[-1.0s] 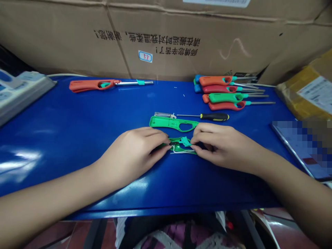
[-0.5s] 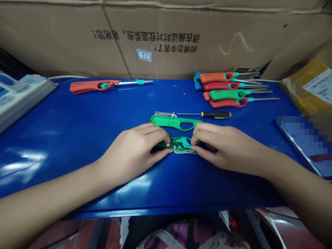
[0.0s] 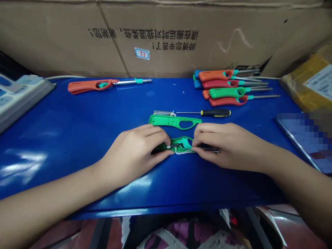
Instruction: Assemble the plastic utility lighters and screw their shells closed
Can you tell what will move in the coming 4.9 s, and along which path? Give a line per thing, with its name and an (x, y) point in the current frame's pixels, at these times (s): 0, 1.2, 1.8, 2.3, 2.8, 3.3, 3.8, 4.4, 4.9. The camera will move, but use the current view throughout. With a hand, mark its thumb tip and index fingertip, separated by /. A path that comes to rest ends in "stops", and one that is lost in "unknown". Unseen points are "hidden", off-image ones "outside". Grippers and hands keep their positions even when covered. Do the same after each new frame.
left hand: (171, 150)/(168, 147) (172, 149)/(171, 149) (172, 149)/(171, 148) (173, 150)/(172, 147) (173, 150)/(172, 149) (175, 151)/(175, 149) (176, 159)/(176, 147) (176, 156)/(180, 143) (175, 156)/(177, 145)
right hand: (196, 147)/(196, 150) (199, 152)/(203, 159) (200, 151)/(202, 158) (201, 152)/(204, 158) (200, 151)/(203, 157) (199, 154)/(201, 158) (198, 151)/(199, 155) (200, 149)/(203, 155) (202, 148)/(201, 155)

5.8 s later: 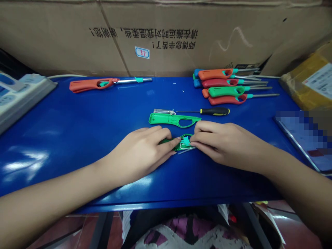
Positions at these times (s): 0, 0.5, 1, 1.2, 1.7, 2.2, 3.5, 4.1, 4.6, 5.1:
left hand: (174, 151)/(179, 142) (173, 151)/(179, 142) (176, 152)/(179, 143) (175, 151)/(178, 143) (175, 152)/(178, 144) (171, 152)/(187, 143) (174, 151)/(188, 142) (175, 151)/(183, 140) (175, 151)/(181, 146) (176, 151)/(181, 146)
right hand: (194, 143)/(193, 145) (195, 145)/(197, 148) (196, 145)/(196, 149) (197, 147)/(198, 153) (193, 145)/(196, 151) (193, 133)/(203, 141) (198, 150)/(197, 150) (198, 150)/(191, 149) (196, 145)/(195, 146) (199, 148)/(203, 150)

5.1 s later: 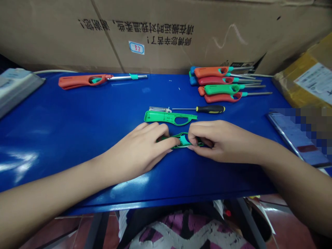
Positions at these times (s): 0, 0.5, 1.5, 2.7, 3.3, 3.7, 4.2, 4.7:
clear lighter gas tank: (160, 109) (160, 109) (160, 109) (156, 114) (156, 105) (165, 129) (164, 134) (165, 134)
left hand: (172, 150)/(177, 144) (168, 150)/(178, 144) (167, 150)/(179, 146) (157, 115)/(156, 111) (158, 107)/(158, 104) (170, 131)/(169, 127) (171, 140)/(174, 130) (171, 139)/(178, 131)
right hand: (195, 146)/(199, 148) (195, 144)/(197, 146) (191, 145)/(190, 145) (188, 145)/(193, 148) (189, 142)/(192, 143) (188, 146)/(183, 141) (187, 141)/(190, 142) (184, 138)/(188, 140)

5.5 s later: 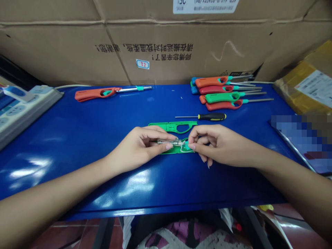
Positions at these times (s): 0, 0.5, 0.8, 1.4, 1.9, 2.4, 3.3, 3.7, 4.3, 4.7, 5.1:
right hand: (187, 146)/(191, 147) (188, 146)/(191, 148) (187, 146)/(191, 148) (188, 146)/(190, 149) (187, 146)/(191, 149) (187, 147)/(191, 149) (187, 141)/(187, 144) (186, 139)/(186, 142) (185, 138)/(187, 143) (183, 139)/(187, 146) (186, 138)/(186, 143)

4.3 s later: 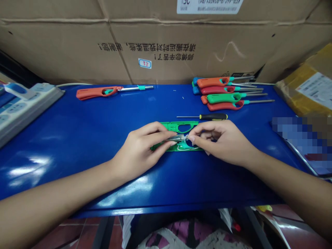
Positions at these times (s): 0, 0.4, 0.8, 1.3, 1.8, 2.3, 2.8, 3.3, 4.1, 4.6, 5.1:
green lighter body with teal trigger and wires: (180, 146) (180, 146) (180, 146) (180, 146) (178, 145) (176, 145) (176, 144) (182, 143) (184, 142) stops
clear lighter gas tank: (173, 139) (174, 140) (173, 138) (174, 139) (166, 143) (164, 144) (164, 144) (168, 142) (171, 141) stops
left hand: (173, 142)/(180, 137) (174, 146)/(181, 140) (172, 142)/(179, 137) (175, 145)/(181, 139) (167, 146)/(170, 143) (163, 148)/(167, 146) (165, 148)/(167, 146) (168, 148)/(169, 140) (169, 153)/(187, 147) (167, 150)/(186, 146) (168, 144)/(177, 140)
right hand: (188, 138)/(189, 143) (185, 139)/(189, 145) (189, 137)/(188, 143) (188, 139)/(188, 144) (188, 148)/(182, 140) (189, 157)/(175, 146) (188, 161)/(173, 145) (200, 135)/(191, 131) (200, 144)/(200, 147) (202, 142)/(200, 145) (205, 142)/(201, 143)

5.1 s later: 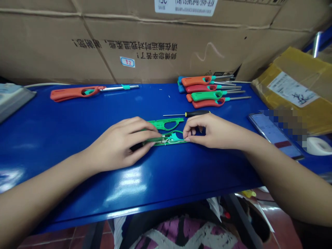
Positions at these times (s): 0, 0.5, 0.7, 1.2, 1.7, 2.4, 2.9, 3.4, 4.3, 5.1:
green plastic shell cover: (160, 124) (160, 124) (160, 124) (160, 124) (160, 124) (160, 124) (158, 126) (162, 121) (169, 134) (169, 137)
left hand: (153, 144)/(163, 139) (144, 144)/(152, 144) (145, 145)/(153, 143) (145, 146)/(152, 146) (150, 141)/(156, 139) (153, 146)/(158, 140) (142, 131)/(150, 126) (144, 124)/(148, 122) (156, 141)/(157, 130) (155, 147)/(157, 135)
right hand: (190, 138)/(186, 140) (192, 137)/(186, 139) (192, 138)/(187, 140) (188, 138)/(186, 140) (183, 136)/(186, 139) (180, 146)/(183, 139) (184, 126)/(177, 125) (178, 125)/(180, 124) (181, 139)/(177, 129) (180, 142)/(176, 131)

